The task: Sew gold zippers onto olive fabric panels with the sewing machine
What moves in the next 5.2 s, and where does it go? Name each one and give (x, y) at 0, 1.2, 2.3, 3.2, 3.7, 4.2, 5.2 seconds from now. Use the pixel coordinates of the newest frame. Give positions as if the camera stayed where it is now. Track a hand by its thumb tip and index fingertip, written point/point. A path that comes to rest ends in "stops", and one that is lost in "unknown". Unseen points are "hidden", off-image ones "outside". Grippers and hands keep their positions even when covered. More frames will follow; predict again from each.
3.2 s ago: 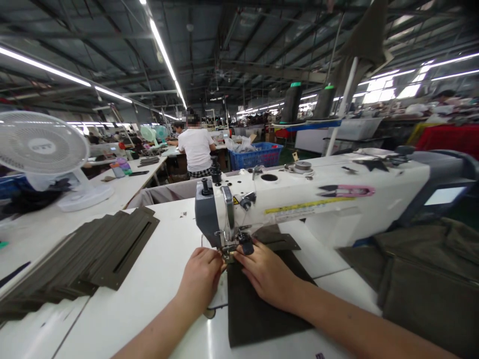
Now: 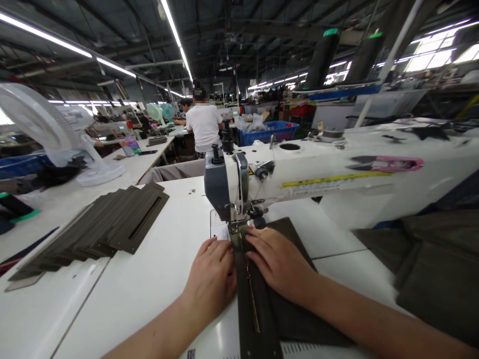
olive fabric panel with gold zipper: (281, 289) (284, 291) (278, 269) (271, 248) (266, 241) (265, 245) (268, 232)
left hand: (233, 268)/(238, 263) (234, 260)/(246, 254) (233, 287)/(247, 279) (233, 259)/(245, 253) (227, 266)/(242, 252) (226, 267)/(240, 253) (229, 250)/(241, 245)
right hand: (257, 245)/(249, 238) (252, 253)/(243, 238) (260, 307)/(243, 292) (254, 270)/(238, 268) (248, 242)/(247, 242) (245, 236)/(244, 236) (247, 259)/(234, 244)

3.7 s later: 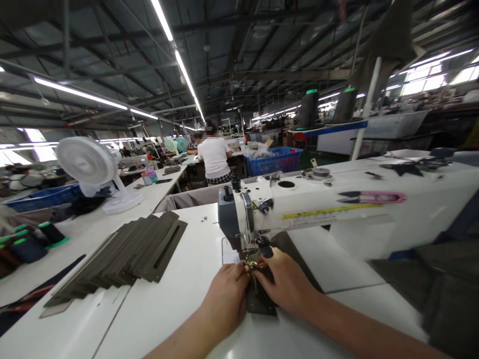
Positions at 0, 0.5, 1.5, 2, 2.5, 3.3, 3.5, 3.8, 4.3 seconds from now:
olive fabric panel with gold zipper: (278, 271) (279, 276) (280, 261) (274, 256) (276, 256) (275, 252) stops
left hand: (242, 297)/(256, 282) (241, 298)/(254, 283) (243, 280)/(254, 274) (247, 277)/(245, 279) (245, 272)/(249, 275) stops
right hand: (261, 272)/(260, 272) (258, 265)/(257, 266) (261, 290)/(248, 273) (257, 273)/(256, 278) (259, 276)/(250, 270) (258, 269)/(252, 269) stops

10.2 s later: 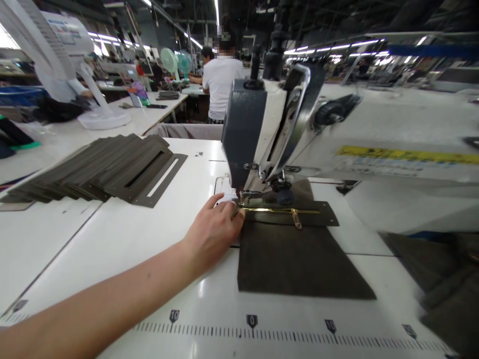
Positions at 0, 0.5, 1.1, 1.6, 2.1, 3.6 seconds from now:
olive fabric panel with gold zipper: (293, 244) (296, 244) (284, 251) (283, 246) (278, 241) (284, 240)
left hand: (235, 220)/(242, 214) (236, 219)/(244, 212) (232, 215)/(237, 215) (233, 213)/(238, 218) (234, 210)/(239, 213) (234, 207)/(237, 213)

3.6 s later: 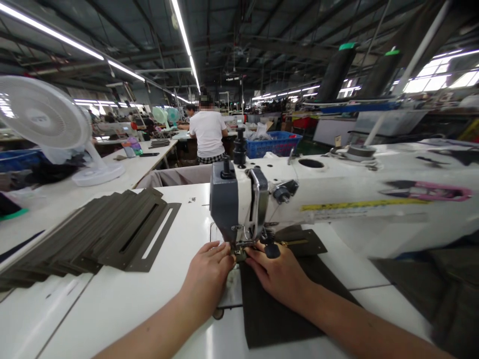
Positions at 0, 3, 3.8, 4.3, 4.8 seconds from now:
left hand: (233, 260)/(238, 265) outside/(206, 339) outside outside outside
right hand: (251, 259)/(244, 256) outside outside unknown

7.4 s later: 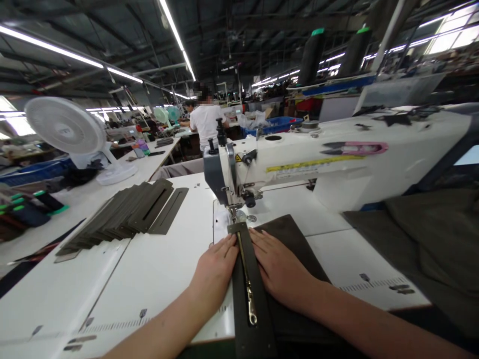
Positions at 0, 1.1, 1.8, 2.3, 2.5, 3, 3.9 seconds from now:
olive fabric panel with gold zipper: (281, 284) (280, 256) (274, 255) (270, 244) (269, 238) (268, 237) (268, 242)
olive slotted zipper facing strip: (247, 287) (239, 258) (244, 262) (243, 252) (243, 245) (243, 244) (243, 249)
left hand: (231, 256)/(240, 250) (233, 253)/(241, 243) (232, 249)/(243, 241) (233, 236)/(242, 230) (233, 232)/(242, 227) stops
right hand: (254, 258)/(240, 239) (245, 250)/(237, 229) (252, 258)/(233, 236) (251, 247)/(235, 227) (250, 246)/(234, 226) (251, 245)/(234, 224) (247, 239)/(233, 220)

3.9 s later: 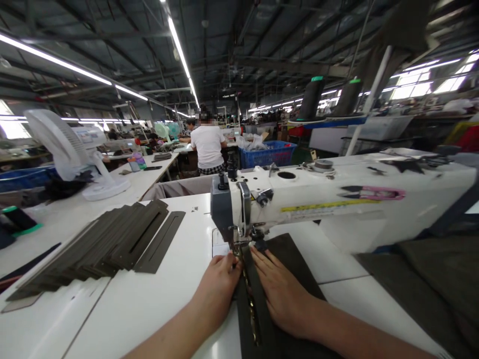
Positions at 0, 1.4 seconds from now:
olive fabric panel with gold zipper: (281, 293) (280, 275)
olive slotted zipper facing strip: (251, 301) (247, 277)
right hand: (255, 287)/(238, 260) (256, 318)/(246, 320)

